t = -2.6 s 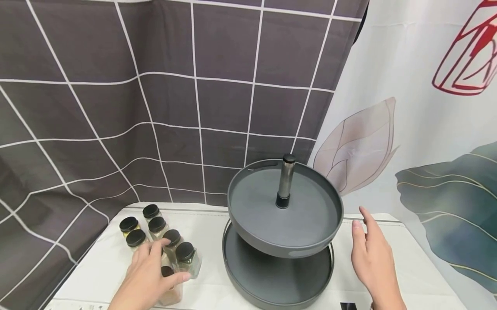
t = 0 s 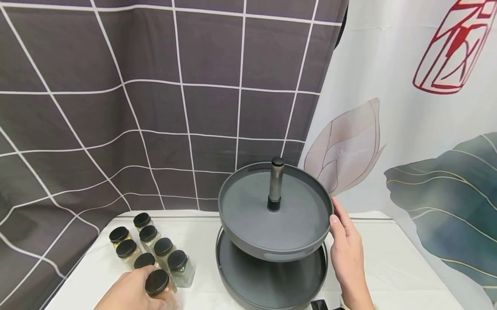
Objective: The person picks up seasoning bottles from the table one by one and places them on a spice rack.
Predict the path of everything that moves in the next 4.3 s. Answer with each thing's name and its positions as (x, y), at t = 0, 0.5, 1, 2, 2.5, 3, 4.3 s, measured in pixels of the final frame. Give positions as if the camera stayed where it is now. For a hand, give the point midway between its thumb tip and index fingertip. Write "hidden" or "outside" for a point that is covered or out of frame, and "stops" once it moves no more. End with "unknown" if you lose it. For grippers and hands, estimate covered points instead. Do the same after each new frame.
orange spice jar with black lid: (162, 290) (162, 276) (169, 249) (188, 193) (209, 175) (225, 174) (236, 184)
left hand: (170, 298) (164, 276) (169, 240) (184, 183) (207, 165) (226, 163) (238, 175)

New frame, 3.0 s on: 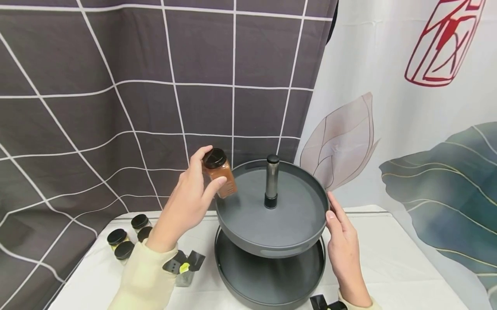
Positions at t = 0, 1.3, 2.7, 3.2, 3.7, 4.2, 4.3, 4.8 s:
orange spice jar with black lid: (221, 173) (232, 183) stops
left hand: (221, 162) (234, 173) (189, 187) (166, 212) (159, 232) (154, 250) (154, 253) (150, 268)

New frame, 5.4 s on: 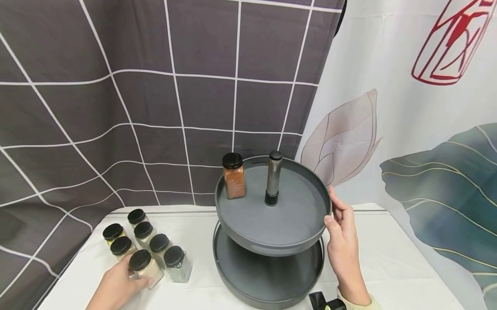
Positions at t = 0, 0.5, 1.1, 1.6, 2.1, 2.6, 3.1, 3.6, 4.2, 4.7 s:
cream powder jar with black lid: (146, 269) (146, 268) (140, 264) (139, 259) (142, 249) (151, 227) (158, 210) (182, 189) (206, 180) (222, 183)
left hand: (148, 271) (148, 273) (141, 267) (140, 262) (144, 252) (153, 229) (161, 210) (185, 189) (209, 181) (228, 185)

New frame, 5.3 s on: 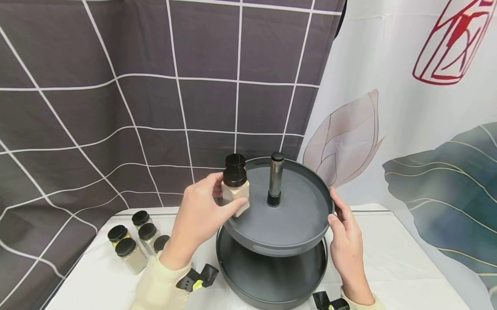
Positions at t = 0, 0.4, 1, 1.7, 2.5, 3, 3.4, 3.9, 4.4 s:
left hand: (241, 190) (243, 193) (244, 193) (242, 195) (229, 195) (202, 204) (187, 215) (177, 231) (174, 242)

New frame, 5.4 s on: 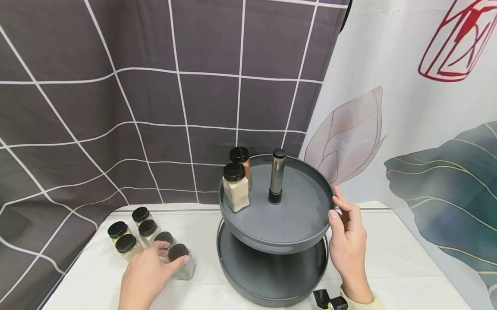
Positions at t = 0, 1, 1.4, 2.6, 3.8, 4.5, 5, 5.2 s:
green herb jar with black lid: (182, 262) (182, 262) (183, 262) (189, 263) (186, 250) (182, 243) (182, 238) (182, 234)
left hand: (180, 253) (182, 260) (182, 263) (189, 268) (185, 248) (181, 240) (181, 236) (182, 232)

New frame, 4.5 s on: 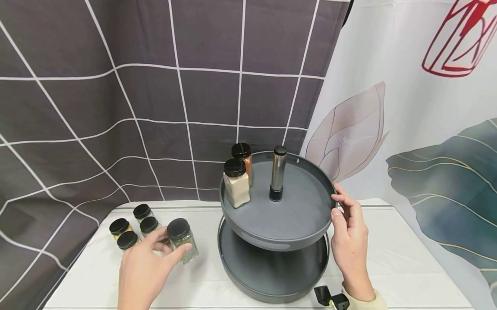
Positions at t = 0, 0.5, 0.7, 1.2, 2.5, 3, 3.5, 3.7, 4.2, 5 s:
green herb jar with black lid: (182, 240) (182, 236) (182, 232) (188, 217) (226, 189) (237, 189) (247, 196) (249, 197) stops
left hand: (183, 238) (182, 234) (182, 230) (187, 217) (227, 187) (239, 186) (248, 191) (251, 193) (253, 195) (249, 197)

